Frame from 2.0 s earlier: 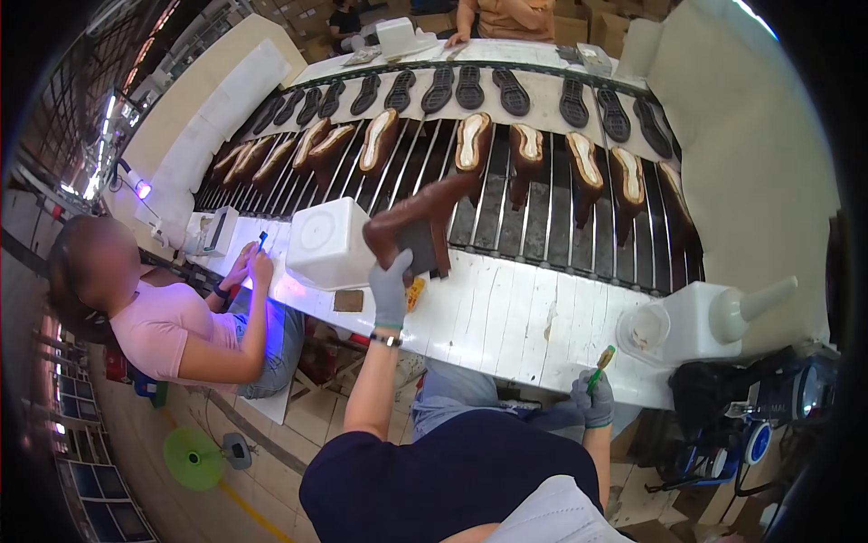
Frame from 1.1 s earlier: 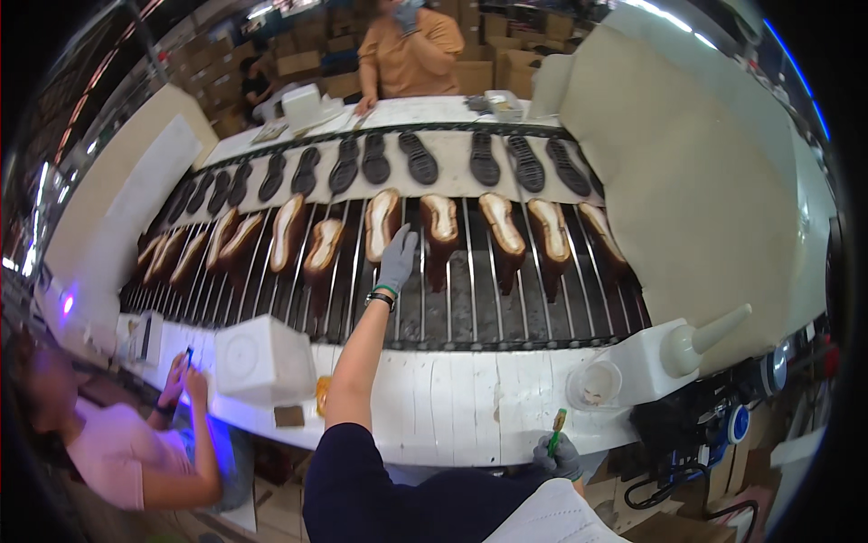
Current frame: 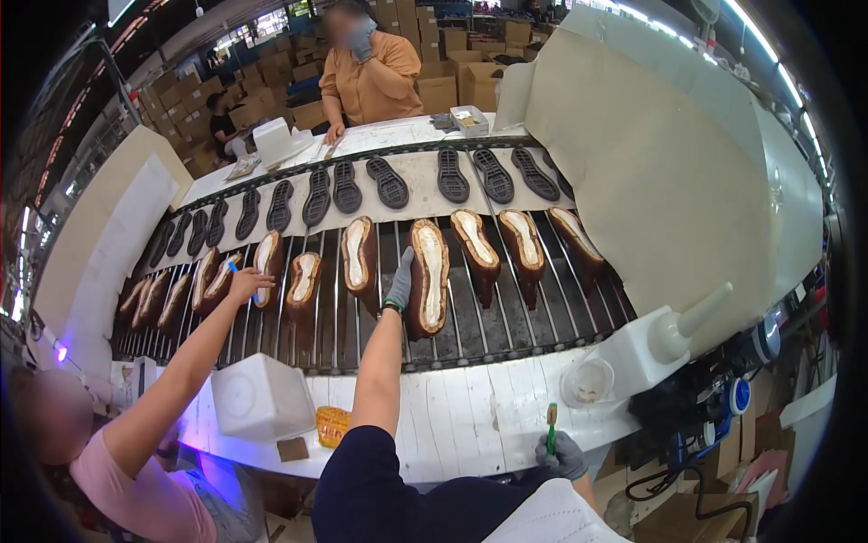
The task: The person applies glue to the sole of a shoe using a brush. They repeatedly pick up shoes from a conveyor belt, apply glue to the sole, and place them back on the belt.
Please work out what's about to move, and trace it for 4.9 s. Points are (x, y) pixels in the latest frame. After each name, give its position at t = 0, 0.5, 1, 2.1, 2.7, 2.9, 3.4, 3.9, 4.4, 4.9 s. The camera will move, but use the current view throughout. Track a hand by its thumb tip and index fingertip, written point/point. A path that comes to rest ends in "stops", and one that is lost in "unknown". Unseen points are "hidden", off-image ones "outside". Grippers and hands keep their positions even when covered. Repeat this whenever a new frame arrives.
green glue brush: (551, 430) (592, 388) (591, 384) (492, 485) (514, 423) (525, 390) (523, 392) (515, 458) (529, 449) (526, 422)
brown leather ankle boot: (427, 277) (381, 411) (437, 457) (475, 464) (478, 465) stops
left hand: (407, 248)/(424, 253) (401, 407)/(374, 388) (464, 455)/(437, 431) (451, 464)/(472, 441) (458, 468)/(470, 441) (488, 463)/(468, 441) (493, 462)/(466, 438) (507, 469)/(477, 453) (508, 471)/(476, 448) (502, 462)/(474, 447)
right hand: (553, 441)/(538, 443) (597, 414)/(599, 403) (602, 397)/(605, 395) (517, 494)/(511, 479) (533, 441)/(531, 429) (540, 410)/(540, 400) (539, 412)/(538, 402) (535, 475)/(528, 464) (542, 477)/(537, 464) (541, 446)/(539, 434)

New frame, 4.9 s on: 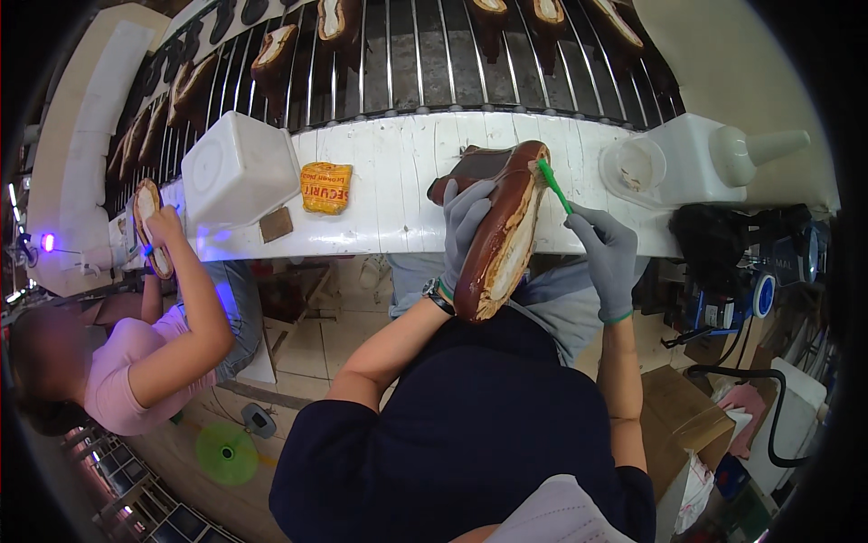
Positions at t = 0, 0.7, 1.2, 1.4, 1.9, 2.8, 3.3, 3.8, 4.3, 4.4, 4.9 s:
green glue brush: (555, 187) (517, 276) (531, 228) (539, 210) (567, 197) (640, 198) (578, 235) (581, 173) (589, 95) (585, 124) (573, 223)
brown leather ankle boot: (498, 228) (502, 225) (509, 218) (518, 202) (487, 180) (446, 205) (512, 205) (528, 206) (534, 208) (530, 208) (514, 199)
left hand: (520, 238)/(488, 203) (522, 243)/(506, 184) (503, 281)/(521, 191) (495, 267)/(531, 189) (472, 231)/(492, 160) (402, 174)/(453, 172) (491, 164)/(507, 159) (532, 206)/(515, 154) (539, 226)/(518, 154) (534, 216)/(516, 152) (510, 179)/(508, 148)
right hand: (570, 224)/(569, 209) (548, 294)/(543, 268) (587, 246)/(577, 215) (602, 229)/(591, 204) (615, 216)/(608, 195) (647, 205)/(635, 199) (614, 255)/(606, 228) (617, 208)/(612, 178) (631, 140)/(624, 116) (631, 157)/(621, 135) (616, 234)/(605, 215)

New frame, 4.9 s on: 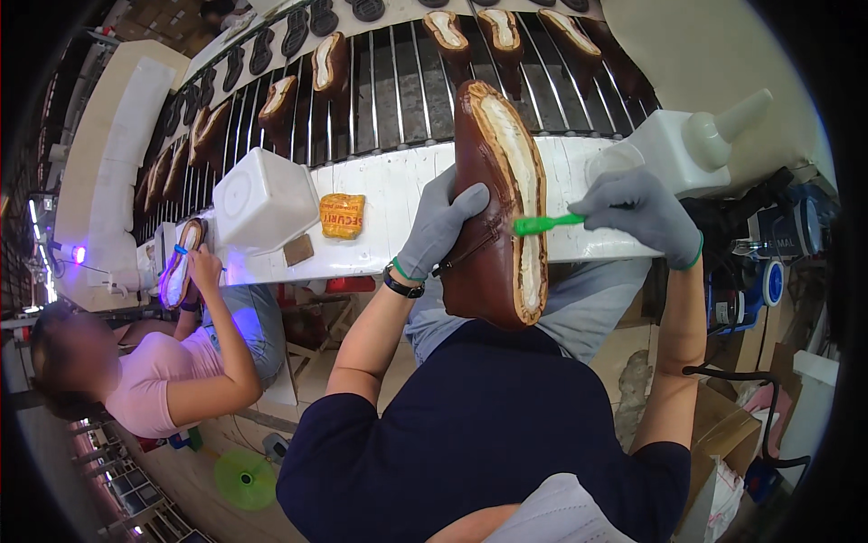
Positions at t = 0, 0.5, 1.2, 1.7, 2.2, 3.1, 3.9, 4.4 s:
green glue brush: (549, 223) (543, 216) (546, 269) (533, 244) (558, 261) (552, 152) (471, 253) (453, 279)
brown leather ankle boot: (495, 208) (494, 204) (501, 254) (495, 284) (495, 290) (428, 217) (447, 237) (448, 231)
left hand: (485, 188)/(490, 166) (475, 172)/(483, 161) (501, 191)/(522, 208) (560, 287)/(563, 256) (553, 291)/(572, 258) (447, 215)/(412, 188) (463, 253)/(430, 224) (451, 246)/(450, 211)
right hand: (589, 227)/(577, 211) (585, 222)/(571, 205) (581, 263)/(564, 246) (565, 238)/(547, 220) (586, 247)/(566, 230) (569, 182)/(565, 172) (494, 269)/(491, 257) (487, 286)/(480, 273)

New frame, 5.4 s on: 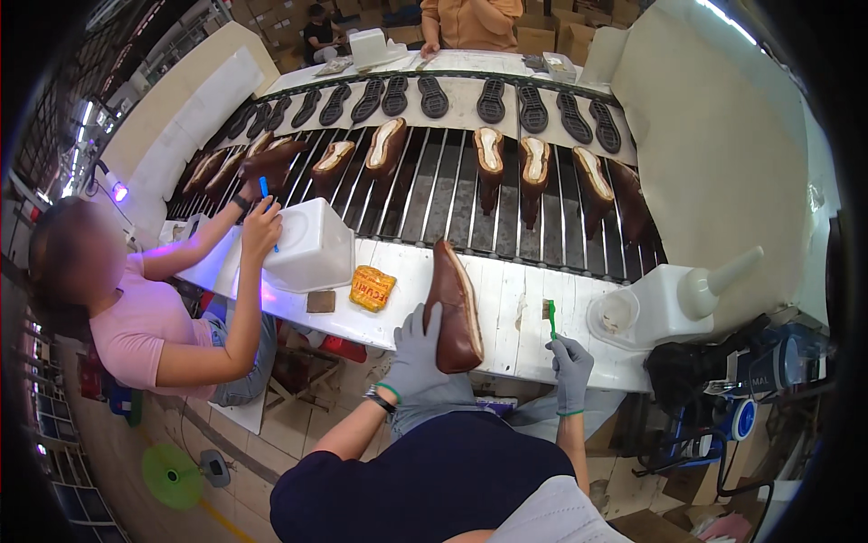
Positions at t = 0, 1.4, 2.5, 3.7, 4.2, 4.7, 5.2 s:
green glue brush: (552, 322) (573, 334) (569, 332) (625, 329) (616, 326) (624, 331) (536, 363)
brown leather ankle boot: (454, 308) (411, 163) stops
brown leather ankle boot: (533, 168) (533, 168) (536, 184) (474, 247) (480, 338) (468, 334) (505, 360)
left hand: (455, 369)/(435, 306) (444, 186)/(433, 172) (523, 157)/(532, 162) (477, 258)/(451, 228) (496, 338)/(492, 311) (487, 353)/(474, 317) (493, 351)/(509, 342)
right hand: (555, 342)/(551, 338) (572, 353)/(575, 347) (570, 352)/(577, 342) (625, 351)/(635, 342) (622, 342)/(628, 341) (626, 348)/(618, 341) (553, 380)/(552, 364)

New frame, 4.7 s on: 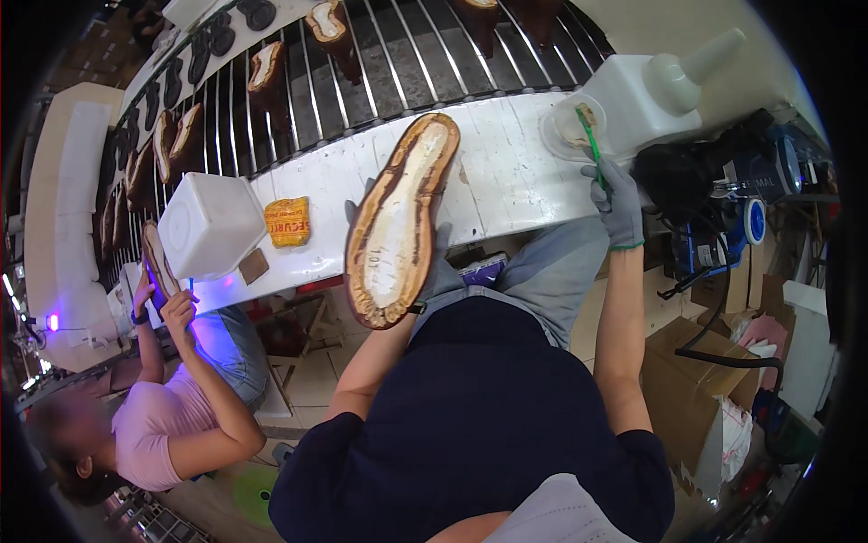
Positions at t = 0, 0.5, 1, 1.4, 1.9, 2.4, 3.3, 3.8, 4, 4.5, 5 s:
green glue brush: (591, 143) (497, 221) (500, 186) (498, 174) (496, 192) (483, 226) (485, 197) (476, 259) (473, 196) (474, 162) (592, 144)
brown leather ankle boot: (400, 221) (463, 227) (469, 229) (470, 232) (463, 230) (457, 229) (452, 222) (457, 234) (459, 203) (468, 160) (428, 158)
left hand: (440, 227)/(405, 194) (447, 220)/(461, 201) (469, 234)/(445, 207) (467, 230)/(444, 207) (466, 231)/(437, 205) (470, 237)/(444, 204) (490, 234)/(436, 181) (485, 274)/(467, 177) (473, 252)/(486, 162) (448, 202)/(475, 159) (428, 204)/(422, 146)
right hand: (602, 161)/(589, 156) (528, 235)/(517, 215) (530, 212)/(524, 193) (526, 194)/(522, 181) (527, 206)/(521, 200) (520, 242)/(512, 225) (523, 222)/(514, 205) (521, 261)/(509, 233) (531, 206)/(514, 176) (529, 162)/(518, 147) (605, 164)/(609, 160)

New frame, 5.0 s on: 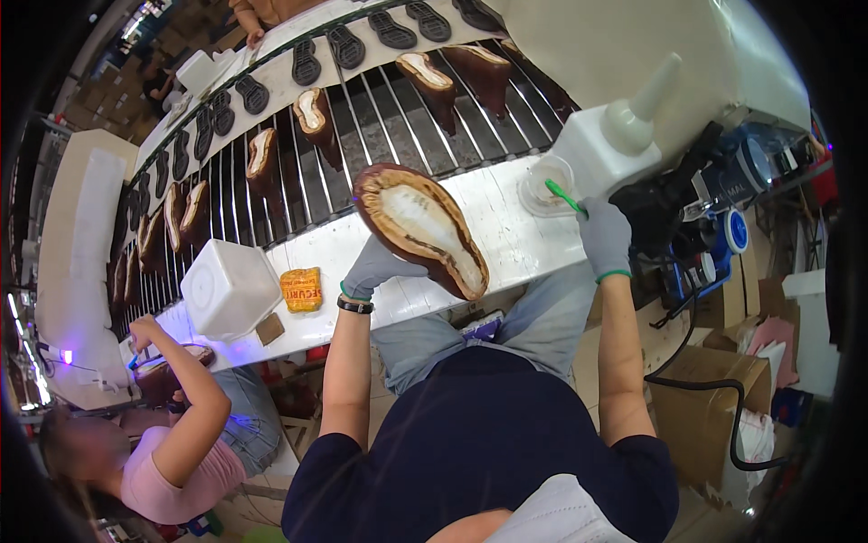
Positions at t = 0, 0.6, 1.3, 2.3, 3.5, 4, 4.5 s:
green glue brush: (566, 198) (564, 196) (495, 270) (468, 155) (501, 283) (508, 300) (489, 287)
brown leather ankle boot: (420, 231) (411, 276) (446, 257) (462, 264) (442, 255) (453, 278) (467, 311)
left hand: (425, 270)/(416, 220) (371, 255)/(415, 243) (410, 227)/(422, 210) (465, 267)/(433, 212) (414, 226)/(421, 208) (435, 226)/(457, 233) (507, 298)/(507, 266)
right hand: (578, 215)/(583, 210) (574, 209)/(562, 212) (537, 273)/(522, 249) (511, 170)/(497, 156) (538, 274)/(524, 260) (540, 286)/(524, 273) (518, 272)/(499, 260)

